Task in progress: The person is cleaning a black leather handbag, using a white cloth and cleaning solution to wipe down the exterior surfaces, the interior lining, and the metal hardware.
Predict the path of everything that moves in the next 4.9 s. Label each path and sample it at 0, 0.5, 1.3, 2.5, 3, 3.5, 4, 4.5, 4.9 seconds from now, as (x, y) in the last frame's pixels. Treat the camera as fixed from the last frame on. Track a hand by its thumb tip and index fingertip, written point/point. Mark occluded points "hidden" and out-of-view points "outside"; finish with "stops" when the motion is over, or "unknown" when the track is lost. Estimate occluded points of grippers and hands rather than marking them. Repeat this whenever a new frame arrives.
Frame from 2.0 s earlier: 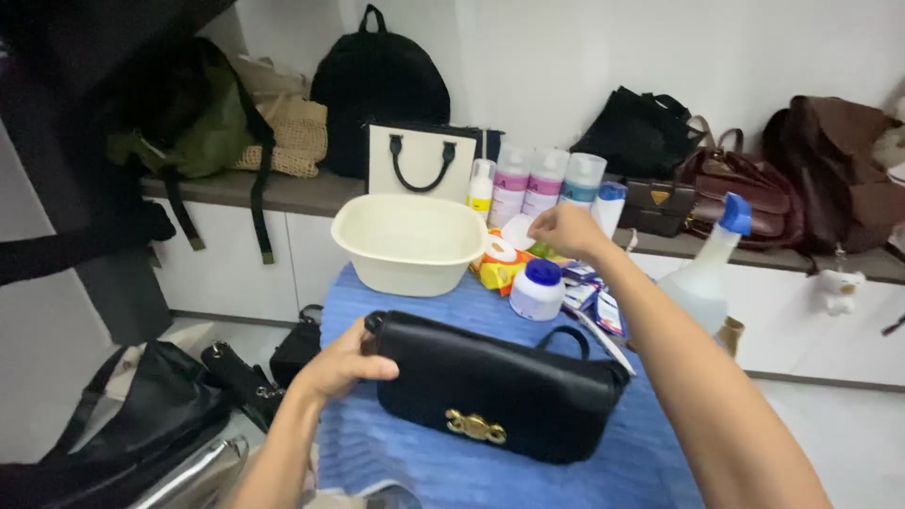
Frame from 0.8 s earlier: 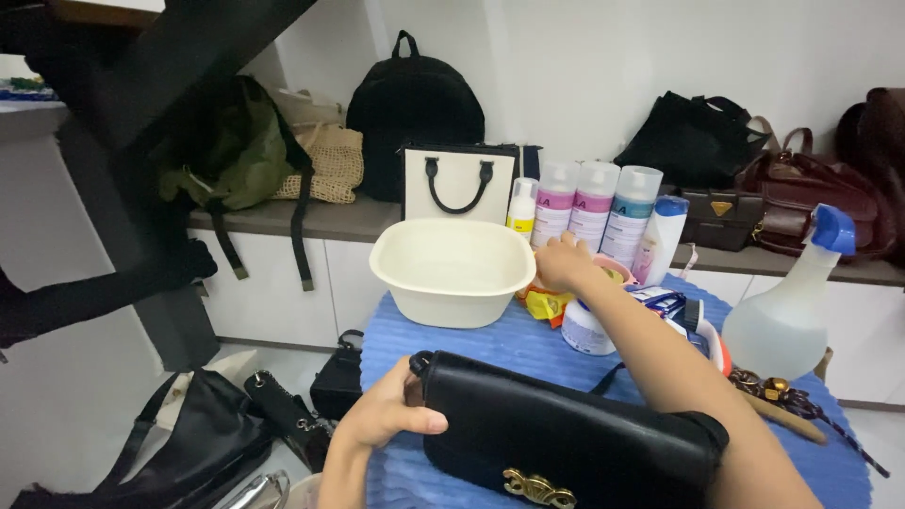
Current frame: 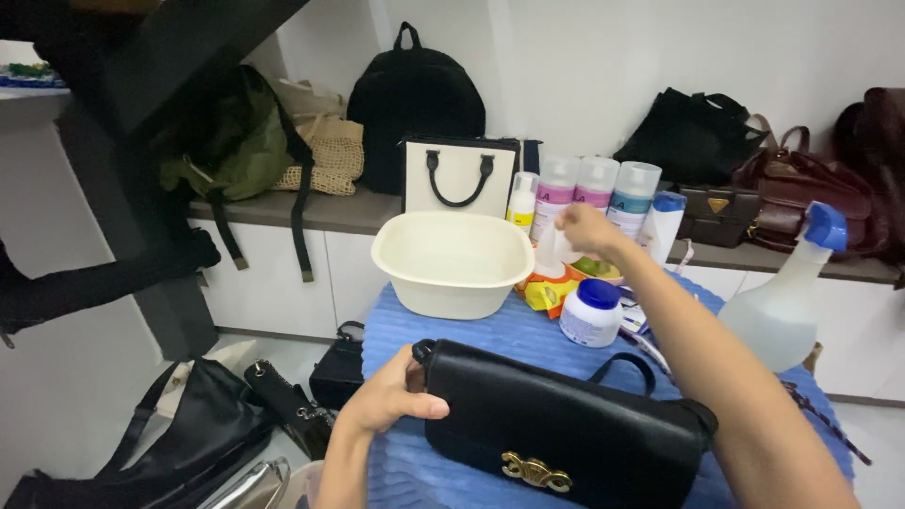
black leather handbag with gold clasp: (560, 424) (552, 408) (633, 403) (556, 405) (558, 395) (540, 409) (531, 393) (520, 405) (564, 400)
white wipe cloth: (552, 250) (617, 214) (528, 418) (617, 353) (569, 398) (614, 394) (556, 371) (502, 359) (471, 471)
left hand: (437, 411)/(451, 361) (461, 404)/(458, 351) (546, 444)/(520, 379) (529, 438)/(509, 379) (512, 447)/(504, 376) (510, 451)/(492, 382) (489, 419)/(490, 365) (456, 364)/(484, 374) (455, 378)/(460, 385)
right hand: (564, 225)/(560, 229) (692, 198)/(667, 190) (506, 451)/(507, 385) (625, 367)/(624, 340) (555, 452)/(536, 400) (599, 436)/(594, 386) (550, 401)/(549, 340) (514, 391)/(494, 338) outside/(453, 469)

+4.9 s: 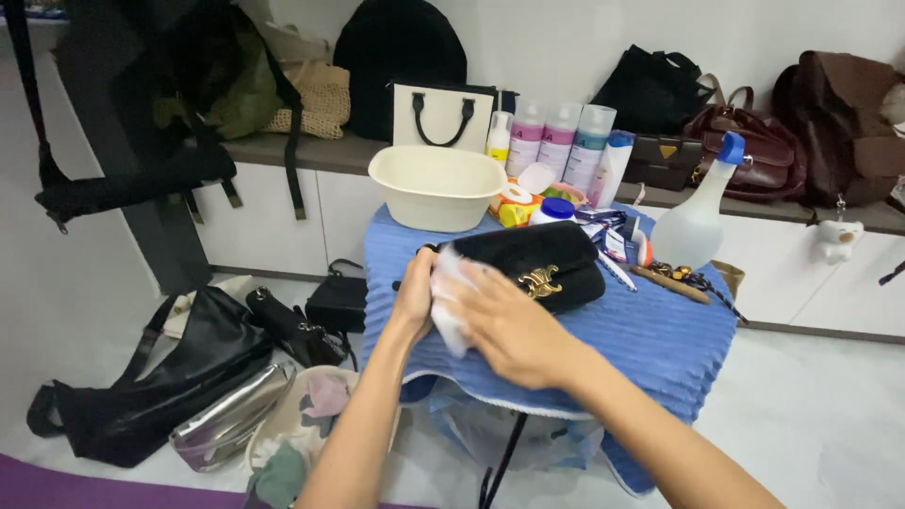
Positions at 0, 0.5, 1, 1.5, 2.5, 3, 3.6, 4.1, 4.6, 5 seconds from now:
black leather handbag with gold clasp: (520, 271) (502, 274) (512, 268) (519, 278) (511, 301) (497, 294) (487, 296) (524, 333) stops
white wipe cloth: (450, 297) (542, 273) (566, 234) (587, 193) (523, 231) (528, 202) (519, 228) (496, 280) (522, 250) (525, 257)
left hand: (437, 257)/(441, 264) (459, 270)/(444, 266) (472, 266)/(437, 217) (485, 211)/(481, 209) (452, 234)/(455, 240) (415, 245)/(426, 255) (397, 247)/(406, 256) (453, 280)/(502, 235) (543, 261)/(547, 249) (526, 270)/(532, 255)
right hand: (463, 329)/(436, 298) (537, 294)/(533, 268) (565, 246)/(554, 272) (579, 214)/(561, 217) (529, 231)/(528, 216) (535, 198)/(520, 201) (539, 230)/(533, 225) (512, 241)/(496, 239) (542, 260)/(551, 266) (546, 259)/(553, 268)

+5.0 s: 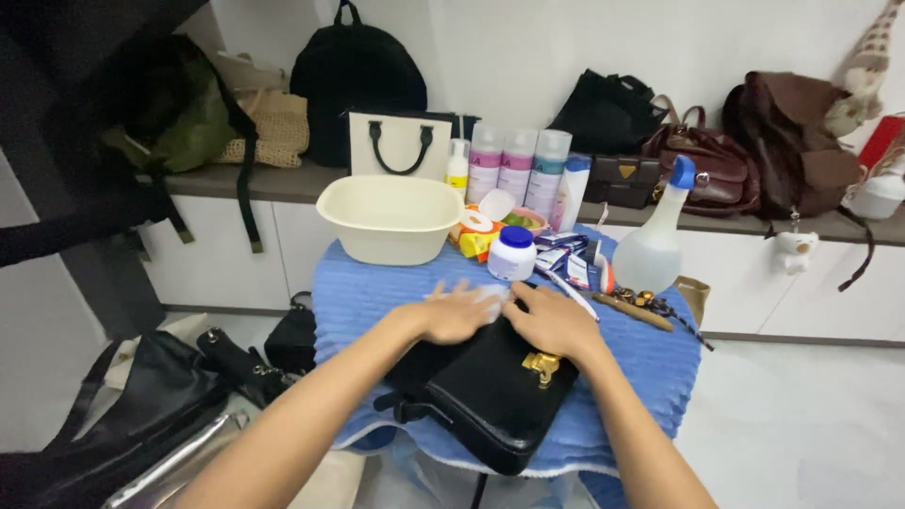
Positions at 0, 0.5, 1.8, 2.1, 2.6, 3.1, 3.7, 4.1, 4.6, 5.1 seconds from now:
black leather handbag with gold clasp: (492, 382) (485, 383) (496, 367) (520, 281) (502, 305) (494, 308) (483, 320) (483, 332) (478, 350) (486, 337)
white wipe cloth: (489, 298) (492, 303) (431, 311) (451, 248) (512, 295) (504, 244) (512, 249) (516, 287) (438, 262) (432, 279)
left hand: (490, 313)/(498, 294) (488, 314)/(501, 296) (436, 334)/(431, 283) (445, 262)/(456, 226) (498, 291)/(520, 283) (488, 254)/(492, 250) (488, 262)/(495, 254) (519, 315)/(501, 279) (488, 323)/(474, 302) (482, 356)/(479, 331)
right hand: (508, 304)/(516, 312) (504, 298)/(512, 310) (559, 273)/(561, 280) (604, 229)/(634, 160) (540, 228)/(551, 198) (559, 224)/(566, 201) (540, 234)/(554, 200) (536, 232)/(551, 197) (492, 261)/(504, 206) (493, 254)/(504, 204)

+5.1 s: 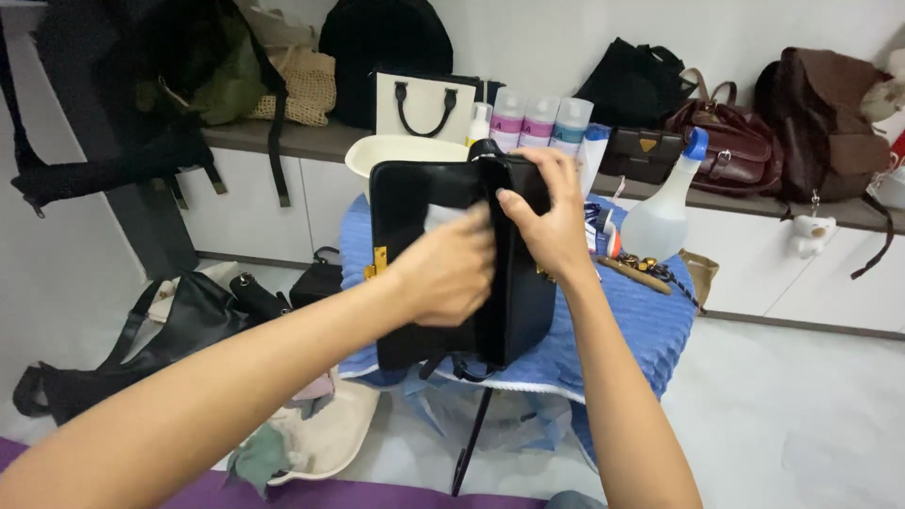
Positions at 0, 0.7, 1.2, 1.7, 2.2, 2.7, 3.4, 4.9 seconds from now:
black leather handbag with gold clasp: (488, 269) (497, 235) (495, 270) (495, 258) (487, 245) (478, 251) (481, 260) (495, 230)
white wipe cloth: (443, 218) (471, 239) (527, 224) (523, 263) (514, 243) (482, 211) (511, 240) (487, 309)
left hand: (484, 286)/(483, 267) (490, 337)/(478, 322) (507, 241)/(511, 227) (501, 287)/(516, 249) (502, 294)/(497, 280) (517, 265)/(509, 229) (483, 292)/(481, 251) (484, 308)/(480, 297)
right hand: (498, 193)/(511, 150) (558, 180)/(555, 159) (558, 183)/(552, 165) (554, 183)/(552, 163) (536, 188)/(546, 155) (528, 191)/(532, 157) (538, 184)/(540, 159) (552, 183)/(557, 159)

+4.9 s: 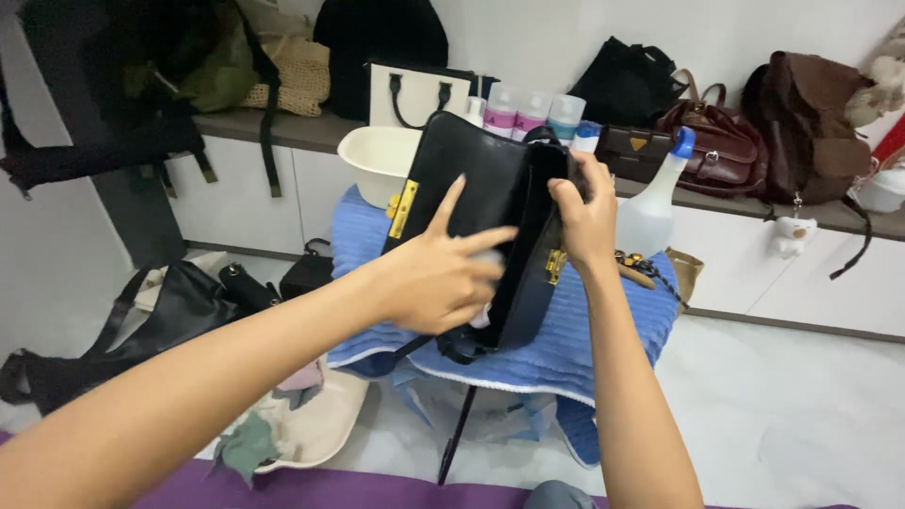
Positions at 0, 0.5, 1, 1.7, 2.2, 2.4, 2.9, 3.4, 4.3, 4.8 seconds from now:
black leather handbag with gold clasp: (492, 226) (515, 244) (518, 265) (495, 248) (487, 254) (463, 264) (447, 266) (440, 288) (439, 274) (441, 295)
white wipe cloth: (484, 304) (502, 238) (535, 161) (438, 174) (518, 259) (506, 249) hidden hidden (472, 303) hidden
left hand: (480, 303)/(477, 293) (485, 284)/(495, 243) (529, 206)/(524, 153) (441, 188)/(449, 204) (507, 256)/(510, 248) (488, 242)/(478, 231) (491, 262)/(490, 259) (495, 289)/(482, 298) (472, 297)/(476, 317) (455, 250)/(450, 241)
right hand: (550, 180)/(555, 157) (566, 187)/(571, 155) (560, 191)/(565, 158) (553, 179)/(557, 146) (559, 194)/(553, 153) (519, 187)/(513, 156) (491, 198)/(491, 188) (468, 205)/(468, 215) (467, 217)/(462, 215) (460, 217)/(455, 208)

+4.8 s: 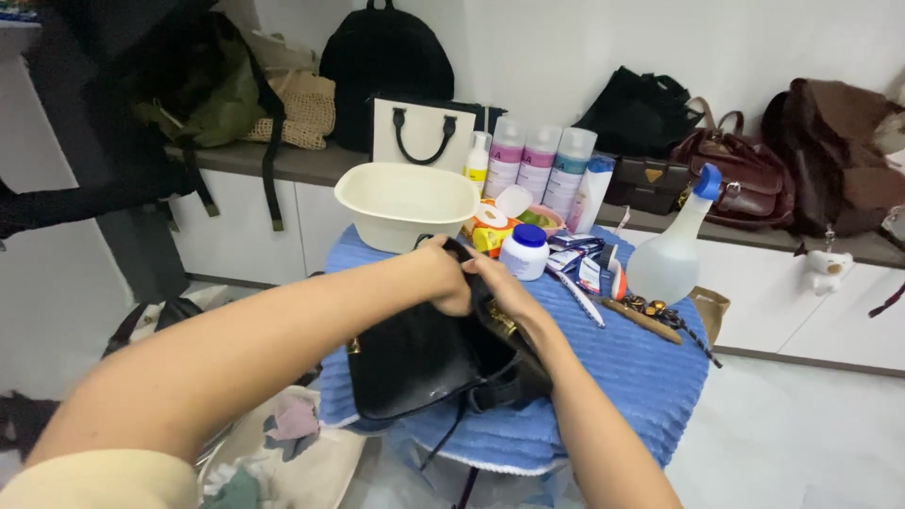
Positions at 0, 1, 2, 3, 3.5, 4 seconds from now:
black leather handbag with gold clasp: (441, 346) (523, 221) (519, 288) (539, 302) (504, 284) (506, 300)
white wipe cloth: hidden hidden hidden (407, 249) (405, 326) (472, 362)
left hand: (456, 301)/(451, 286) (535, 278)/(544, 276) (486, 347)/(492, 343) (423, 302)/(435, 309) (492, 352)/(499, 365) (451, 357)/(477, 353)
right hand: (461, 262)/(458, 249) (590, 228)/(617, 181) (566, 287)/(578, 211) (583, 266)/(572, 258) (559, 263)/(563, 269) (554, 283)/(569, 287)

